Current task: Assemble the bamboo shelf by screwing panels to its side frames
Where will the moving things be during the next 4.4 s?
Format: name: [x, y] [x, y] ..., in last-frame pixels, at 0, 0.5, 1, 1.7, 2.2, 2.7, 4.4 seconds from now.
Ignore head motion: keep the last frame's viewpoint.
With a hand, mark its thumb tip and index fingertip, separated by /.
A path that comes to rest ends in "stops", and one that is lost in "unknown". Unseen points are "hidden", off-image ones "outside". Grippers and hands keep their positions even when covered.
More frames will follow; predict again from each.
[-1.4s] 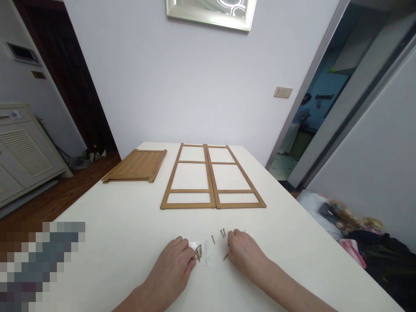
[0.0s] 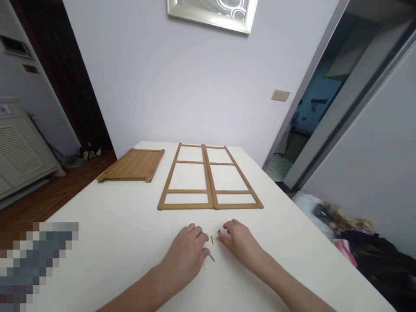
bamboo ladder-like side frame: [227, 177] [227, 177] [227, 177] [227, 177] [227, 177] [227, 177] [248, 178]
clear plastic bag of screws: hidden hidden [194, 260] [195, 254] [193, 254] [200, 249] hidden
left hand: [205, 249]/[208, 249] [211, 254]/[211, 261] [209, 237]/[212, 243] [189, 244]/[189, 250] [182, 247]/[188, 252] [188, 259]/[195, 249] unknown
right hand: [223, 234]/[225, 233] [229, 240]/[228, 246] [235, 248]/[232, 250] [211, 252]/[211, 256] [214, 238]/[210, 245] [251, 241]/[248, 245] [259, 206]/[262, 209]

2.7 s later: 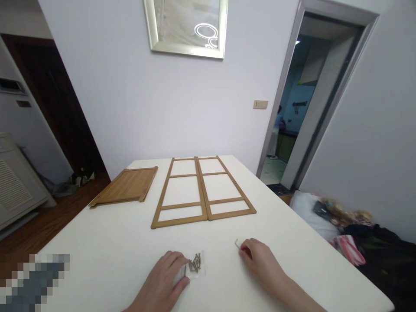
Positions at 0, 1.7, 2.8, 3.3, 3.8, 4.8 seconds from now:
bamboo ladder-like side frame: [220, 186] [239, 185] [243, 188] [246, 187] [245, 185] [242, 181]
right hand: [244, 248]/[242, 253] [250, 211]/[254, 214] [275, 202]/[274, 203] [279, 200]/[279, 202] [275, 195]/[277, 194] [213, 203]/[212, 201]

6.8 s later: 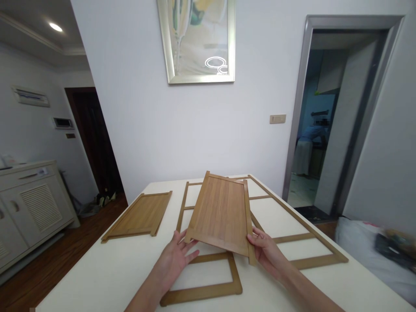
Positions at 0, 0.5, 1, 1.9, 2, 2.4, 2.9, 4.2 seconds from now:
solid bamboo shelf panel: [221, 213] [216, 211] [216, 196] [225, 228] [222, 230] [214, 214] [209, 224] [205, 221]
left hand: [181, 229]/[191, 229] [193, 243]/[191, 231] [194, 238]/[189, 226] [164, 233]/[183, 224] [164, 230]/[182, 221] [188, 229]/[180, 213] [228, 263]/[209, 230] [206, 238]/[200, 217]
right hand: [247, 233]/[241, 223] [243, 234]/[238, 222] [247, 230]/[245, 224] [252, 228]/[249, 220] [251, 232]/[247, 228] [238, 245]/[235, 247] [224, 270]/[218, 257] [217, 281]/[207, 253]

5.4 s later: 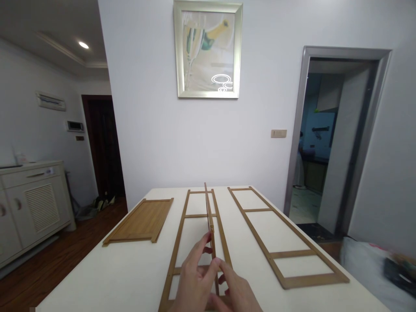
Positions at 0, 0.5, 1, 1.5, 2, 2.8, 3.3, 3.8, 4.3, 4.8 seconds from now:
bamboo ladder-like side frame: [199, 241] [199, 241] [198, 240] [196, 240] [194, 236] [189, 217] [201, 221] [201, 219] [194, 213] [186, 220]
solid bamboo shelf panel: [211, 231] [236, 219] [248, 212] [246, 215] [245, 215] [245, 215] [242, 214] [236, 215] [247, 216] [235, 221]
left hand: [215, 255]/[210, 233] [193, 250]/[190, 243] [178, 271]/[171, 271] [173, 271]/[170, 272] [174, 256]/[170, 253] [166, 232]/[168, 228] [178, 249]/[177, 242] [177, 248]/[176, 237] [171, 231]/[170, 226] [161, 227]/[156, 243]
right hand: [216, 295]/[213, 257] [244, 244]/[243, 246] [254, 242]/[255, 244] [252, 243]/[256, 249] [251, 245]/[255, 249] [254, 244]/[254, 241] [253, 246]/[253, 247] [251, 248]/[249, 244] [255, 244]/[255, 242] [256, 242]/[254, 237]

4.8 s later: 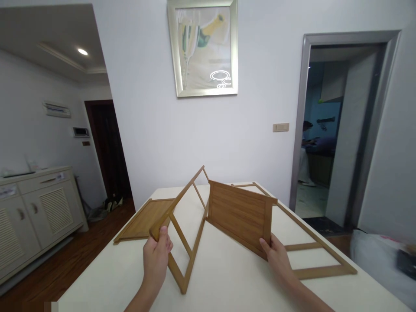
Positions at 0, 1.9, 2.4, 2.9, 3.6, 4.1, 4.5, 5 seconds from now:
bamboo ladder-like side frame: [188, 217] [184, 215] [179, 218] [181, 219] [181, 218] [183, 218] [182, 219] [184, 223]
solid bamboo shelf panel: [239, 217] hidden hidden [242, 244] [236, 245] [235, 244] [235, 245] [232, 239]
left hand: [166, 225]/[163, 240] [178, 238]/[182, 247] [177, 241]/[192, 250] [176, 244]/[192, 256] [171, 242]/[177, 270] [175, 244]/[180, 272] [169, 248]/[183, 273] [166, 249]/[179, 274]

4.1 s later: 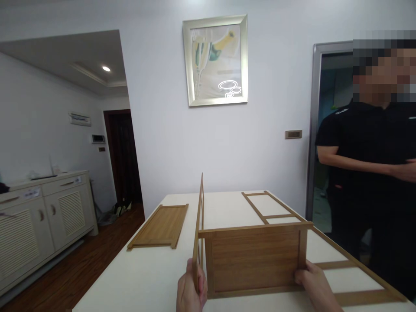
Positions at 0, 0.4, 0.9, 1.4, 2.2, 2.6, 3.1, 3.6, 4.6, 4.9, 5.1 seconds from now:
solid bamboo shelf panel: [255, 259] [254, 259] [249, 253] [273, 260] stops
metal screw: hidden hidden hidden hidden hidden hidden hidden outside [196, 288] hidden hidden
left hand: [193, 254]/[198, 286] [188, 259]/[203, 288] [185, 259]/[198, 289] [187, 259]/[197, 287] [185, 262]/[198, 288] [185, 262]/[199, 289] [185, 261]/[199, 289] [185, 261]/[199, 288] [188, 276]/[195, 284] [193, 274]/[199, 285] [194, 272]/[200, 285]
right hand: [299, 275]/[295, 270] [299, 275]/[296, 272] [290, 258]/[282, 248] [318, 263]/[309, 254] outside outside outside outside [196, 295]/[201, 297] [196, 294]/[200, 298] [196, 299]/[206, 298]

